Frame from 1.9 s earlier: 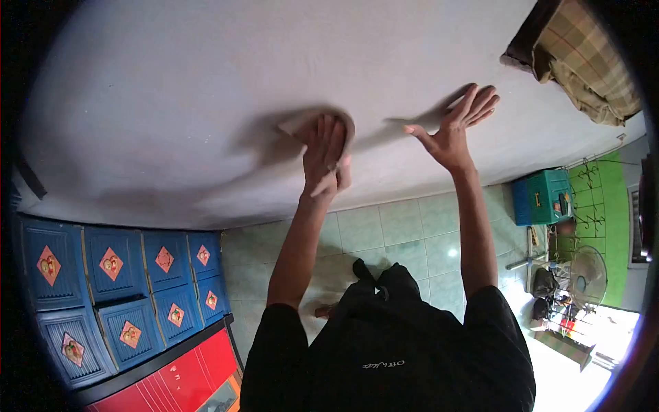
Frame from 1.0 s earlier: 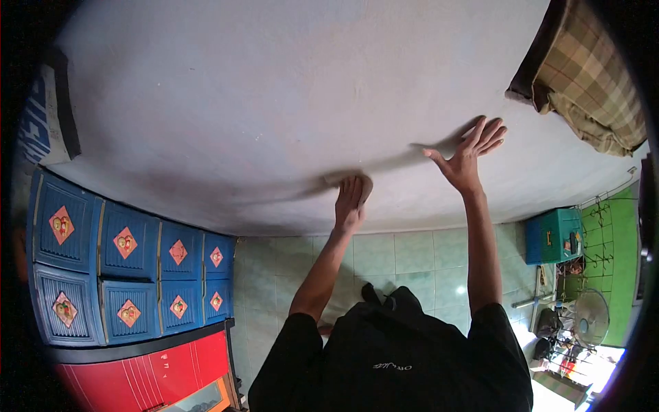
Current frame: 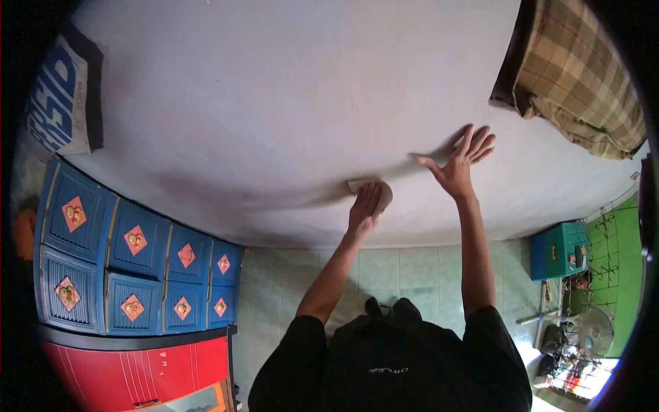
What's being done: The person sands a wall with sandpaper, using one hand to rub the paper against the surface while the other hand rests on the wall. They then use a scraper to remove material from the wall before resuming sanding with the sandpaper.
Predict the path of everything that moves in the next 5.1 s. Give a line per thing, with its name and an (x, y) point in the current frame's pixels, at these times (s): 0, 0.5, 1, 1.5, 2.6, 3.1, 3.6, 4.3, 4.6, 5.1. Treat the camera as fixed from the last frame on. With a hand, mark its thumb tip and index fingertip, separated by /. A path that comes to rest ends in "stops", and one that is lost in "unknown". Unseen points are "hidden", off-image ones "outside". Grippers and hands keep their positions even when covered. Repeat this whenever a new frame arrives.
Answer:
folded brown sandpaper sheet: (372, 193) (354, 154) (314, 79) (218, 16) (161, 39) (163, 64) (135, 42) (178, 85) (157, 90) (263, 156)
left hand: (377, 198)/(378, 179) (370, 168)/(363, 148) (341, 91)/(327, 64) (268, 13)/outside (194, 28)/outside (193, 61)/(178, 37) (167, 19)/(151, 1) (209, 82)/(191, 56) (184, 82)/(170, 60) (275, 157)/(269, 136)
right hand: (418, 159)/(476, 126) (419, 159)/(473, 124) (421, 157)/(473, 125) (421, 157)/(473, 125) (408, 83)/(426, 48) (411, 82)/(428, 48) (412, 82)/(427, 48) (409, 80)/(430, 46) (405, 75)/(424, 41) (393, 69)/(417, 33)

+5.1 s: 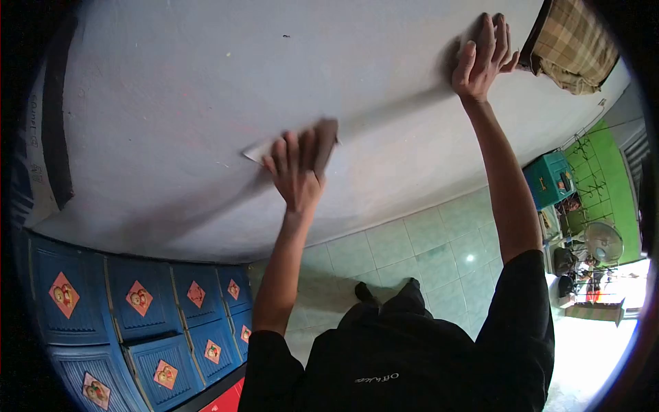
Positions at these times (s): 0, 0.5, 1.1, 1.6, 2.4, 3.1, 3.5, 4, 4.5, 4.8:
folded brown sandpaper sheet: (299, 147) (297, 171) (290, 171) (279, 163) (192, 51) (218, 96) (197, 52) (182, 65) (227, 159) (158, 134)
left hand: (313, 145)/(302, 122) (312, 173)/(299, 152) (303, 173)/(295, 151) (293, 164)/(285, 140) (236, 50)/(199, 19) (257, 97)/(233, 66) (245, 47)/(217, 7) (226, 59)/(194, 11) (259, 158)/(237, 135) (187, 123)/(166, 97)
right hand: (472, 41)/(488, 13) (468, 44)/(487, 16) (358, 98)/(374, 53) (361, 94)/(373, 55) (362, 94)/(373, 55) (361, 91)/(371, 53) (365, 94)/(374, 55) stops

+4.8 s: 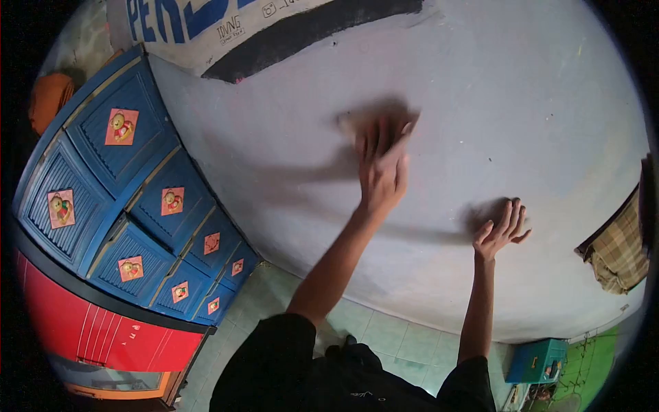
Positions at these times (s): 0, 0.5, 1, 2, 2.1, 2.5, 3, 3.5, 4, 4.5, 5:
folded brown sandpaper sheet: (380, 134) (331, 108) (314, 162) (301, 208) (299, 212) (295, 188) (278, 168) (292, 185) (298, 223) (318, 224) (312, 224)
left hand: (405, 150)/(408, 121) (356, 117)/(350, 87) (336, 171)/(336, 152) (309, 217)/(314, 202) (304, 220)/(310, 207) (304, 197)/(306, 180) (291, 181)/(292, 165) (307, 198)/(307, 184) (306, 220)/(310, 220) (326, 218)/(336, 218) (314, 218)/(325, 218)
right hand: (493, 218)/(512, 199) (490, 221)/(509, 200) (426, 224)/(455, 212) (363, 201)/(412, 201) (363, 201)/(411, 201) (363, 201)/(412, 201) (355, 202)/(411, 201) (351, 207)/(408, 201) (407, 247)/(439, 256) (438, 241)/(464, 245) unknown

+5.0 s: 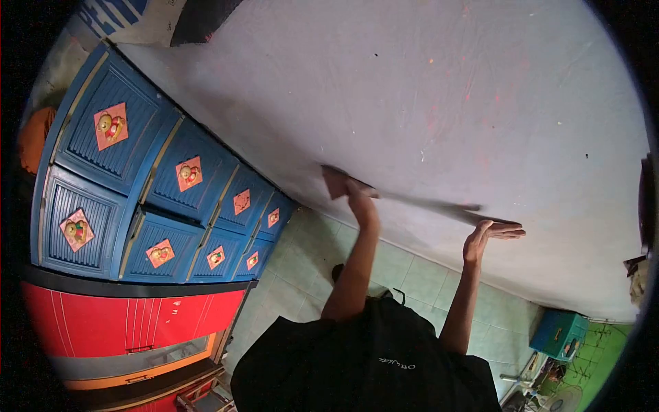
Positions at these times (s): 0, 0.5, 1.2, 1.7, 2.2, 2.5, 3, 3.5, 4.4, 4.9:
folded brown sandpaper sheet: (344, 183) (366, 190) (353, 186) (329, 184) (319, 180) (314, 180) (309, 174) (310, 179) (315, 175) (324, 183)
left hand: (345, 178)/(358, 175) (359, 183)/(367, 178) (352, 178)/(362, 176) (322, 169)/(333, 164) (311, 169)/(324, 163) (305, 168)/(317, 164) (300, 164)/(313, 158) (300, 168)/(312, 164) (302, 169)/(316, 164) (311, 175)/(325, 173)

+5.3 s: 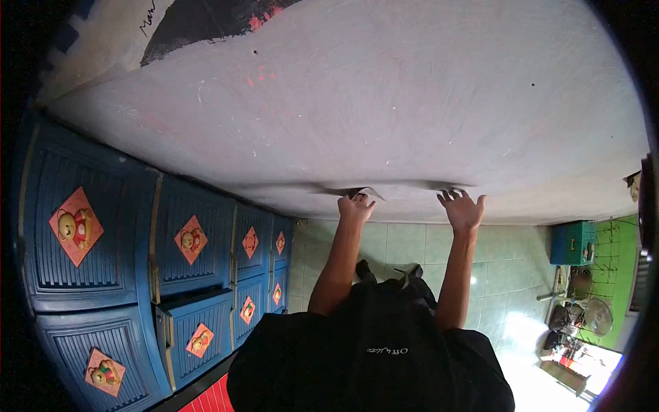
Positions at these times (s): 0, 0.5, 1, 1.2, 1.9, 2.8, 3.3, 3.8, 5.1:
folded brown sandpaper sheet: (360, 194) (369, 194) (374, 185) (369, 193) (376, 193) (376, 208) (394, 199) (398, 196) (396, 195)
left hand: (347, 190)/(357, 184) (357, 190)/(367, 182) (353, 185)/(364, 175) (354, 187)/(366, 182) (360, 189)/(370, 186) (365, 203)/(372, 196) (383, 198)/(390, 194) (385, 195)/(393, 188) (386, 191)/(393, 184)

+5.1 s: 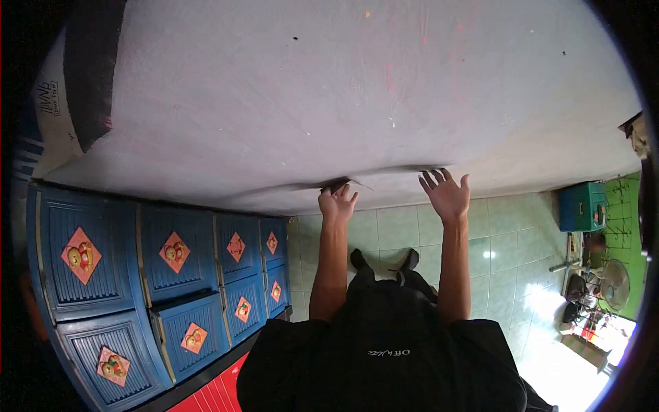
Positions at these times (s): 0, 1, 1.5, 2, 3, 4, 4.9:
folded brown sandpaper sheet: (341, 185) (371, 186) (385, 189) (392, 190) (385, 191) (396, 188) (340, 197)
left hand: (327, 183)/(337, 176) (360, 185)/(369, 177) (373, 183)/(379, 176) (381, 186)/(389, 179) (372, 187)/(380, 179) (385, 184)/(393, 176) (329, 190)/(331, 184)
right hand: (469, 171)/(439, 164) (473, 171)/(438, 165) (489, 174)/(458, 171) (495, 175)/(468, 166) (494, 174)/(467, 165) (498, 179)/(471, 168) (470, 180)/(451, 174)

